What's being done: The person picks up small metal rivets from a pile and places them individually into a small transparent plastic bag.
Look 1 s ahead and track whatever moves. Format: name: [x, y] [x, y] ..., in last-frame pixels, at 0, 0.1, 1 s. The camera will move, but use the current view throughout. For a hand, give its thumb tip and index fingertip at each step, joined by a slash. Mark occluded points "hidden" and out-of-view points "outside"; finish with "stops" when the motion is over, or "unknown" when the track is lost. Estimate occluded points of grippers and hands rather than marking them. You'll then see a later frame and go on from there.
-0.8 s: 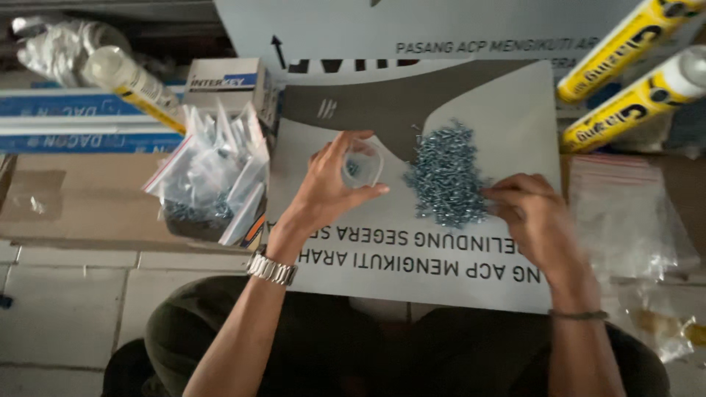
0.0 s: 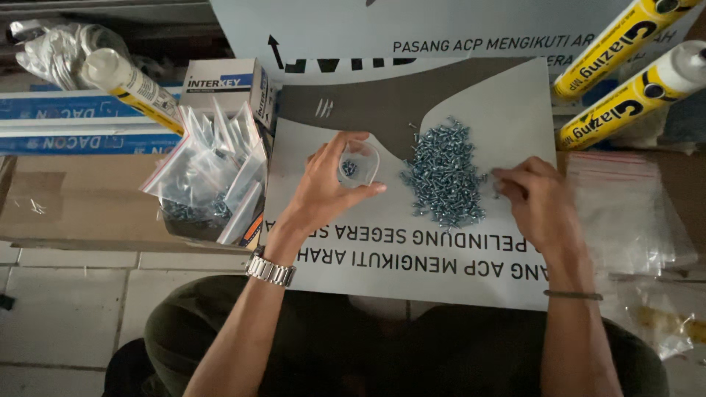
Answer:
small metal rivet: [494, 178] [506, 180] [372, 147]
right hand: [502, 184]/[493, 173] [511, 190]/[506, 177] [376, 153]/[371, 146]

